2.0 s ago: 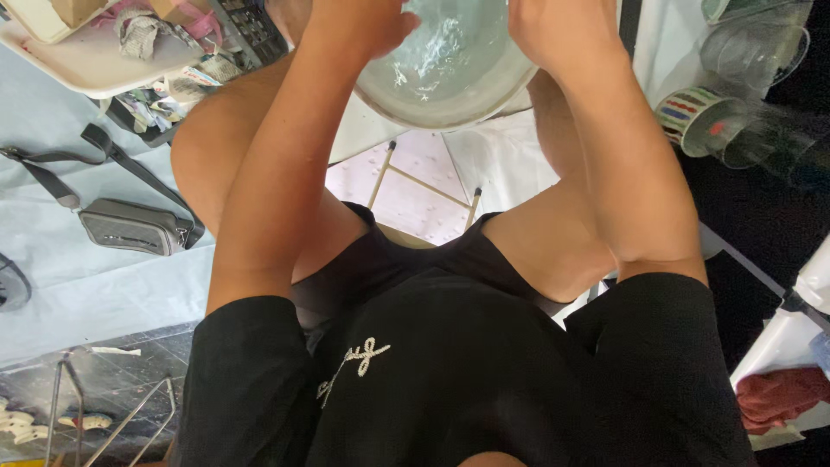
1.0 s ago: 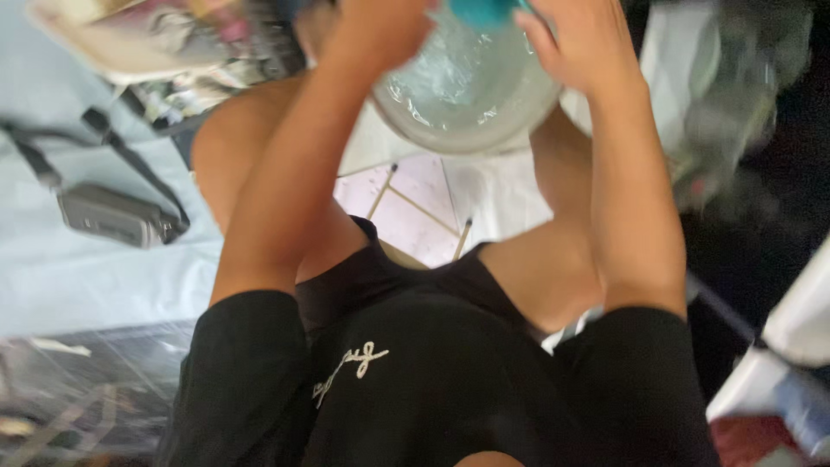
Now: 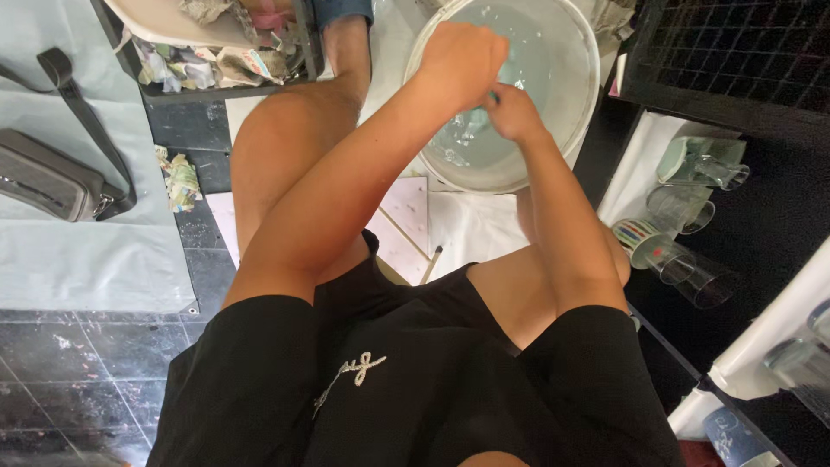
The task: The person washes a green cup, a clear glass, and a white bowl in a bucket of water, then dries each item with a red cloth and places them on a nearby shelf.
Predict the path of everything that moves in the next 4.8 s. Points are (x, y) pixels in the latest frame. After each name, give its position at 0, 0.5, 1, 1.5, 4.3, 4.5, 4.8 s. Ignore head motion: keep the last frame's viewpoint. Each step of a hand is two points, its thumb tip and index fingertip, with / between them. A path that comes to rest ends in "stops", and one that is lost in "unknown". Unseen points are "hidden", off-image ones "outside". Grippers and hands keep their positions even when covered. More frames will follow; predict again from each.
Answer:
teal green plastic cup: (494, 96) (522, 75) (530, 57) (537, 76) (520, 96) (506, 91) (519, 75)
left hand: (481, 95)/(481, 67) (518, 73)/(515, 55) (548, 85)/(503, 83) (531, 127)/(503, 83) unknown
right hand: (486, 99)/(486, 95) (529, 83)/(525, 99) (541, 65)/(527, 84) (551, 76)/(560, 98) (516, 113)/(530, 123) (516, 104)/(522, 121) (527, 105)/(515, 104)

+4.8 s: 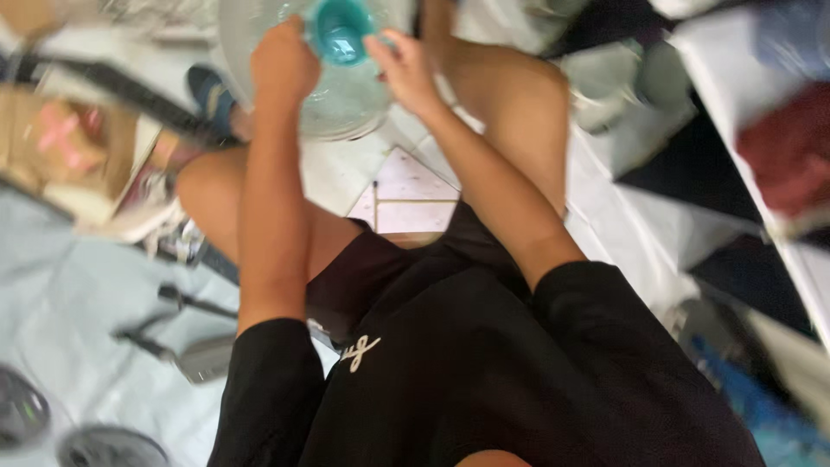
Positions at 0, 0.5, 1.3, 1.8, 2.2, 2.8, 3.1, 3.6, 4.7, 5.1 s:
teal green plastic cup: (341, 31) (513, 138) (605, 129) hidden hidden hidden hidden hidden hidden hidden
small clear glass: hidden hidden hidden hidden hidden (802, 167) outside (755, 251) (237, 82) outside
left hand: (308, 44)/(304, 31) (316, 19)/outside (578, 235)/(604, 228) (583, 227)/(611, 220) (609, 239)/(636, 234) (617, 259)/(647, 255) (614, 254)/(645, 248) (648, 251)/(693, 223) (250, 196)/(206, 157) (231, 86)/(225, 58)
right hand: (370, 40)/(367, 50) (559, 151)/(536, 162) (615, 146)/(595, 145) (618, 114)/(620, 110) (734, 202)/(746, 198) (785, 156)/outside outside (735, 269)/outside (223, 58)/(218, 57) outside/(264, 0)

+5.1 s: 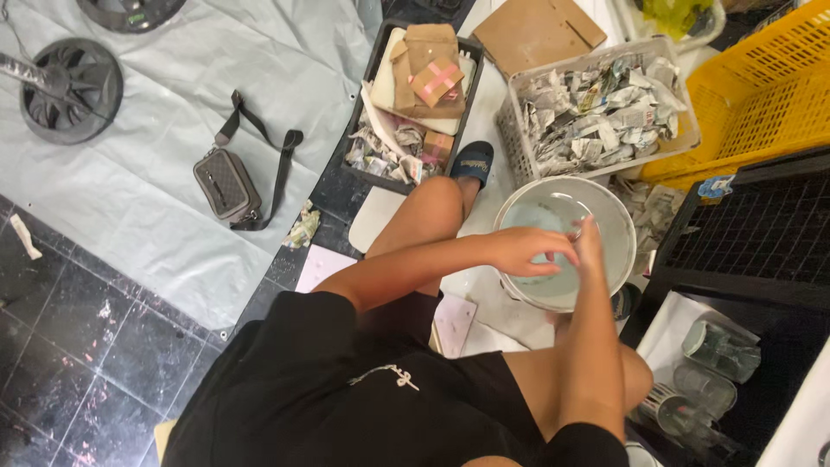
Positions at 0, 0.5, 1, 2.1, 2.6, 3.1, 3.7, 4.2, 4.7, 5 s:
small clear glass: (576, 233) (561, 243) hidden (575, 251) (596, 236) (591, 234) (598, 230) (595, 234) stops
left hand: (554, 272)/(570, 267) (545, 253)/(553, 247) (562, 259)/(566, 248) (552, 249)/(579, 239) (579, 244)/(608, 223) (579, 240)/(601, 223) (581, 243)/(597, 224) (588, 245)/(602, 227) (576, 243)/(592, 237) (587, 248)/(595, 235)
right hand: (579, 220)/(566, 227) (553, 234)/(555, 235) (537, 235)/(550, 232) (566, 254)/(587, 239) (582, 238)/(617, 225) (580, 237)/(581, 229) (601, 239)/(591, 237) (595, 242)/(588, 239) (575, 246)/(585, 241) (584, 247)/(586, 240)

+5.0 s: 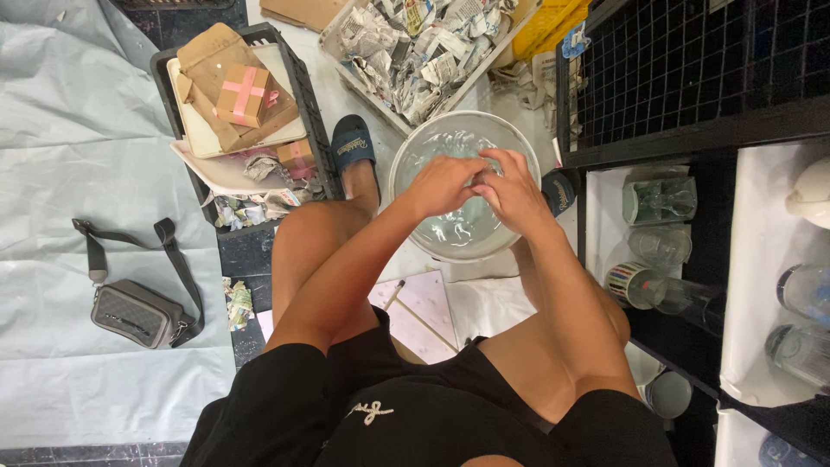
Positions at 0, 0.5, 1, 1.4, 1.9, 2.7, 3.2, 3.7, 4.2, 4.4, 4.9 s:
small clear glass: (480, 178) (479, 170) (458, 157) hidden hidden (477, 163) (485, 174) (490, 179) (482, 181) (484, 180) (478, 173)
left hand: (482, 190)/(481, 174) (484, 180)/(480, 161) (461, 174)/(460, 154) (429, 174)/(427, 167) (440, 190)/(433, 180) (483, 172)/(475, 154) (481, 186)/(487, 163) (484, 184)/(482, 165) (476, 192)/(486, 173) (477, 186)/(481, 167) (476, 185)/(488, 168)
right hand: (477, 192)/(476, 184) (478, 182)/(477, 177) (502, 162)/(505, 157) (500, 177)/(500, 169) (504, 173)/(507, 163) (512, 176)/(502, 158) (492, 195)/(479, 175) (487, 193)/(480, 185) (482, 212)/(482, 187) (478, 204)/(480, 175) (485, 203)/(488, 184)

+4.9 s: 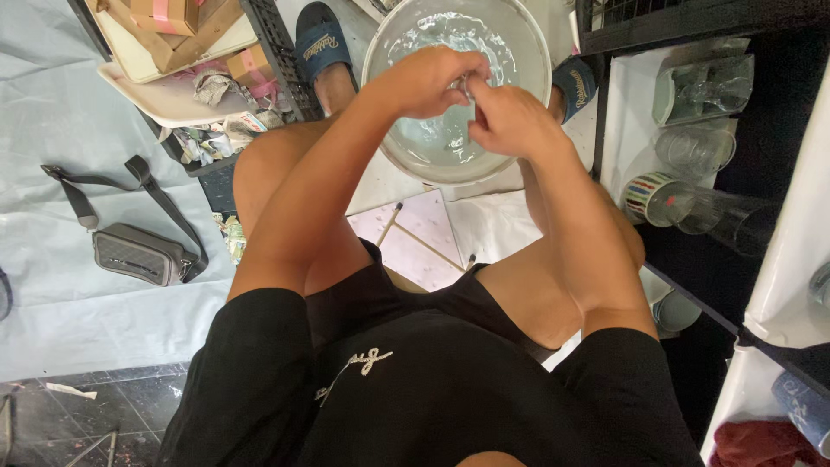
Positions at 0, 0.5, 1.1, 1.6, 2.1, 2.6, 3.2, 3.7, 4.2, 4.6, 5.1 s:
small clear glass: (464, 86) (483, 80) (482, 66) (486, 60) (471, 64) hidden hidden (609, 265) (594, 303) hidden hidden
left hand: (463, 102)/(476, 78) (476, 87)/(479, 62) (482, 91)/(492, 55) (485, 73)/(491, 37) (463, 78)/(456, 50) (435, 85)/(425, 77) (472, 75)/(469, 47) (620, 318)/(664, 306) (621, 381)/(678, 387) (602, 384)/(641, 378) (602, 388)/(630, 385)
right hand: (475, 125)/(478, 99) (471, 127)/(476, 84) (490, 117)/(494, 91) (486, 105)/(478, 60) (508, 93)/(500, 66) (504, 97)/(498, 75) (492, 134)/(496, 110) (571, 246)/(613, 229) (589, 298)/(596, 295) (605, 253)/(605, 255) (615, 332)/(615, 331)

